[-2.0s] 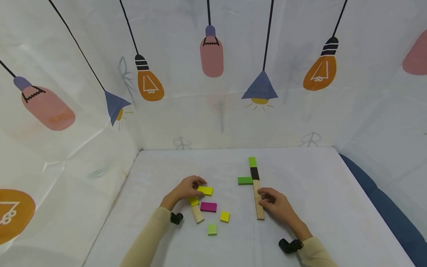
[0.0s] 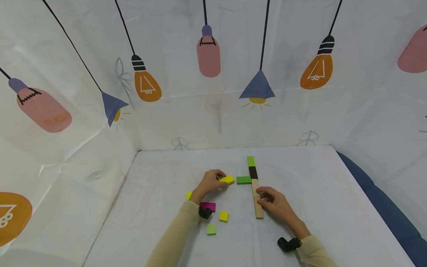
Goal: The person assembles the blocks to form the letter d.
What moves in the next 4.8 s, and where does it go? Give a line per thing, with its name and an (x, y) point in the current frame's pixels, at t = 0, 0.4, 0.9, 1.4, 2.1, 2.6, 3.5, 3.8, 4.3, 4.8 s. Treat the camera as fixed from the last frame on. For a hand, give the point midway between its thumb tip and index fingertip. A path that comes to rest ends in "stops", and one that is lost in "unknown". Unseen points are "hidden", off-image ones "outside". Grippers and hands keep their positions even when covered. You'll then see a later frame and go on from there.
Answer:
left hand: (228, 183) (229, 184) (230, 185) (231, 186) (230, 184) (215, 184) (212, 206) stops

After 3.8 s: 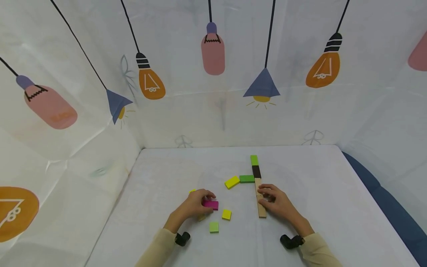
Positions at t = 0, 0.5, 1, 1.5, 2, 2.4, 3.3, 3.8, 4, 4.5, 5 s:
magenta block: (211, 205) (211, 205) (211, 203) (213, 195) (216, 189) (219, 189) (221, 189) (222, 189) (222, 189) (223, 189) (221, 193)
left hand: (215, 207) (214, 209) (215, 207) (216, 198) (220, 191) (222, 191) (224, 193) (224, 193) (224, 193) (225, 191) (234, 192)

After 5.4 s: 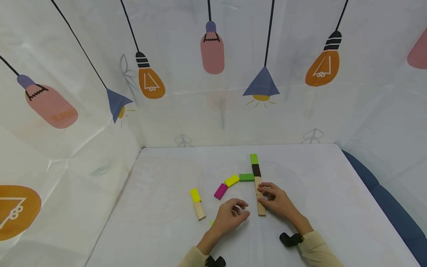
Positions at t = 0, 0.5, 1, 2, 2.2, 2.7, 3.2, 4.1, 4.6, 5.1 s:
long yellow block: (195, 195) (195, 195) (196, 187) (195, 187) (195, 187) (195, 187) (196, 188) (204, 194) (209, 199) (212, 205)
left hand: (249, 211) (232, 214) (207, 201) (197, 187) (197, 187) (197, 188) (198, 192) (206, 198) (212, 204) (216, 209)

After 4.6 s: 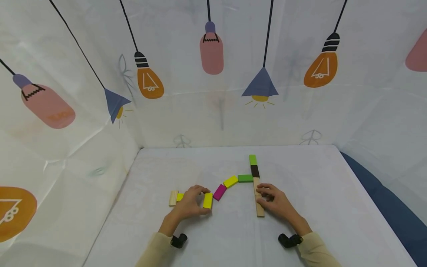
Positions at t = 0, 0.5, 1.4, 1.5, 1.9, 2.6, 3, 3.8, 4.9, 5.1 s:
long yellow block: (208, 200) (211, 206) (216, 208) (216, 208) (219, 208) stops
left hand: (211, 205) (214, 210) (216, 212) (217, 212) (218, 212) (218, 210) (207, 202) (175, 196) stops

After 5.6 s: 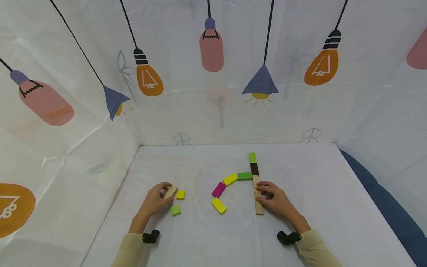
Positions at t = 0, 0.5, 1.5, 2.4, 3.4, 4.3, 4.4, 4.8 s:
plain wooden block: (170, 193) (168, 188) (183, 192) (207, 198) (231, 209) (235, 211) stops
left hand: (170, 194) (168, 189) (185, 192) (209, 201) (235, 213) (238, 215) stops

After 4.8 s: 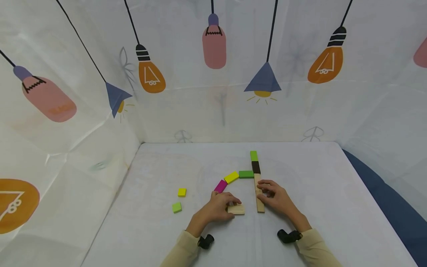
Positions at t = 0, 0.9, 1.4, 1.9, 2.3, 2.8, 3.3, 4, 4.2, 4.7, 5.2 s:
small yellow square block: (182, 192) (182, 192) (182, 192) (182, 192) (183, 192) (192, 185) (233, 198) (243, 205) (243, 208) (248, 214) (250, 214)
left hand: (239, 213) (219, 200) (194, 194) (185, 193) (185, 194) (194, 188) (235, 202) (247, 210) (248, 212) (254, 218) (257, 219)

